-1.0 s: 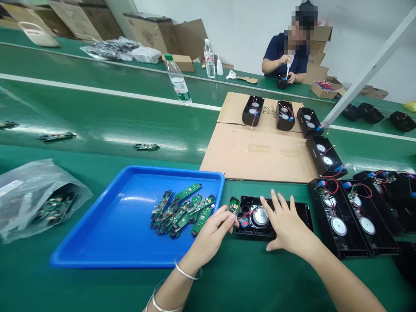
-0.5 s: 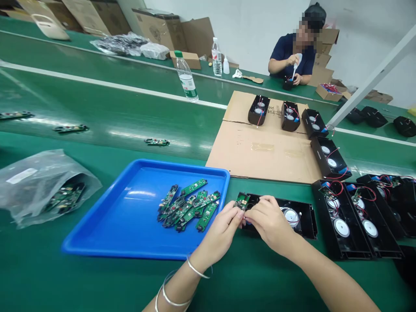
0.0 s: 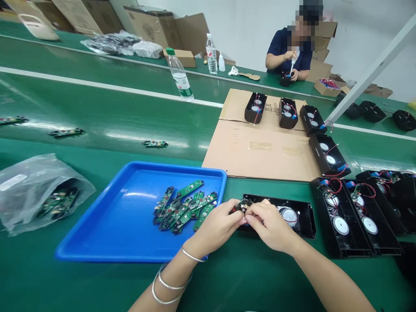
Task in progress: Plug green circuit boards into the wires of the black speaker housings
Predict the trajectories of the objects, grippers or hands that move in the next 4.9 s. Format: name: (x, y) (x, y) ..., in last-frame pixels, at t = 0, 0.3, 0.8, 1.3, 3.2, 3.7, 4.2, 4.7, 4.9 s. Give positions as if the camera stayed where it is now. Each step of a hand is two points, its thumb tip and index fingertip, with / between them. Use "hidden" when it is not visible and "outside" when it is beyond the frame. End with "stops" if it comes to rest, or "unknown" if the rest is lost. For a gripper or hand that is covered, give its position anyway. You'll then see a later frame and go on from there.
black speaker housing: (278, 218) (278, 218) (278, 218) (278, 218) (238, 145) stops
black speaker housing: (288, 113) (288, 113) (288, 113) (288, 113) (288, 113) (287, 124) (274, 200) (263, 202) (263, 204)
green circuit board: (242, 206) (243, 206) (237, 198) (243, 201) hidden hidden (217, 215) (207, 225) (211, 226)
left hand: (245, 217)/(242, 226) (245, 217)/(240, 228) (240, 204)/(239, 222) (243, 209)/(239, 225) unknown
right hand: (247, 214)/(249, 226) (246, 215)/(251, 226) (245, 208)/(245, 220) (244, 211)/(246, 224) (245, 129)/(233, 130) (277, 137)/(278, 131) (249, 207)/(249, 209) (266, 220)/(255, 180) (270, 224)/(264, 185)

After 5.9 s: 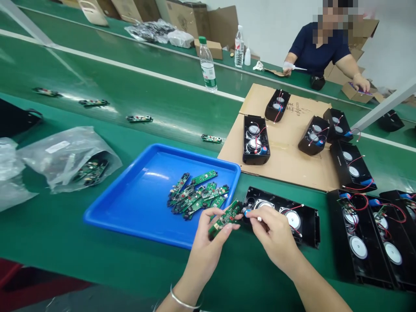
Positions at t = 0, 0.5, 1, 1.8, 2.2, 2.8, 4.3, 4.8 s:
green circuit board: (226, 218) (236, 215) (238, 220) (242, 229) (238, 230) (265, 221) (265, 216) (264, 216)
left hand: (232, 222)/(223, 217) (234, 216)/(236, 200) (246, 231)/(243, 211) (247, 245)/(247, 225) (248, 239)/(242, 223) (272, 223)/(263, 212) (272, 220)/(270, 203) (272, 216)/(265, 202)
right hand: (252, 218)/(242, 218) (270, 207)/(271, 206) (249, 221)/(243, 227) (253, 229)/(246, 230) (290, 214)/(289, 222) (285, 218)/(280, 220) (278, 222)/(274, 231) (278, 223)/(274, 231)

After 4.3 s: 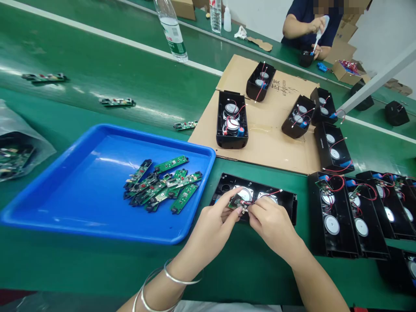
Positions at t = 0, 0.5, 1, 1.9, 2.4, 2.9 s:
left hand: (244, 207)/(245, 189) (244, 203)/(240, 188) (243, 209)/(245, 195) (243, 208)/(244, 200) (242, 206)/(236, 195) (244, 201)/(240, 190)
right hand: (252, 209)/(248, 218) (253, 210)/(249, 218) (252, 208)/(250, 218) (247, 206)/(247, 210) (275, 195)/(271, 201) (259, 209)/(251, 212)

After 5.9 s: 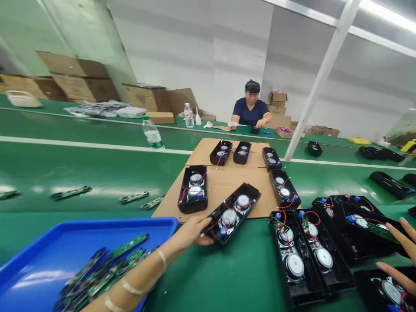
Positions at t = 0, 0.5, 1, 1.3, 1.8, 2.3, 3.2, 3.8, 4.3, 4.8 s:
black speaker housing: (233, 214) (228, 278) (223, 274) stops
green circuit board: (153, 204) (153, 204) (153, 204) (156, 199) (108, 276) (94, 281) outside (164, 304) (167, 308) outside
green circuit board: (134, 198) (134, 198) (146, 198) (153, 199) (96, 265) (64, 267) stops
left hand: (218, 217)/(218, 224) (187, 246)/(185, 247) unknown

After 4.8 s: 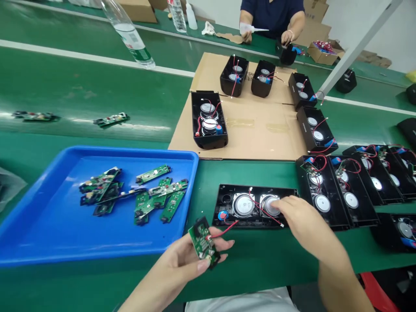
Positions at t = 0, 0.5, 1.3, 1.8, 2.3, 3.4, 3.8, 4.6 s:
green circuit board: (204, 243) (238, 219) (245, 212) (240, 213) (231, 215) (250, 209) (252, 215) (249, 214)
left hand: (212, 253)/(217, 231) (246, 222)/(241, 208) (247, 216)/(251, 211) (245, 217)/(253, 211) (238, 220)/(241, 214) (250, 216)/(249, 215) (248, 219)/(253, 216) (249, 220)/(253, 218)
right hand: (277, 211)/(262, 212) (272, 206)/(261, 203) (253, 214)/(250, 223) (251, 212)/(246, 212) (251, 195)/(248, 197) (258, 209)/(259, 225) (258, 209)/(257, 224) (254, 212)/(253, 209)

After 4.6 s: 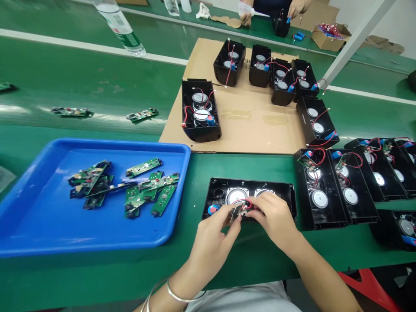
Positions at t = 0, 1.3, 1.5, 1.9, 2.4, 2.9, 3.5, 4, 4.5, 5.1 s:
black speaker housing: (250, 201) outside outside outside outside outside outside outside outside hidden
black speaker housing: (260, 65) (260, 65) (260, 65) (260, 65) (260, 82) (244, 183) (255, 203) (254, 213) (254, 221) (251, 226)
green circuit board: (237, 211) (410, 177) outside outside outside outside hidden hidden hidden hidden
green circuit board: (142, 114) (142, 114) (142, 114) (142, 114) (142, 114) (142, 114) (142, 114) (115, 116) (67, 119) (170, 223)
green circuit board: (71, 112) (71, 112) (71, 112) (71, 112) (71, 112) (71, 112) (71, 112) (50, 114) (14, 118) (27, 183)
right hand: (245, 208)/(244, 205) outside outside unknown

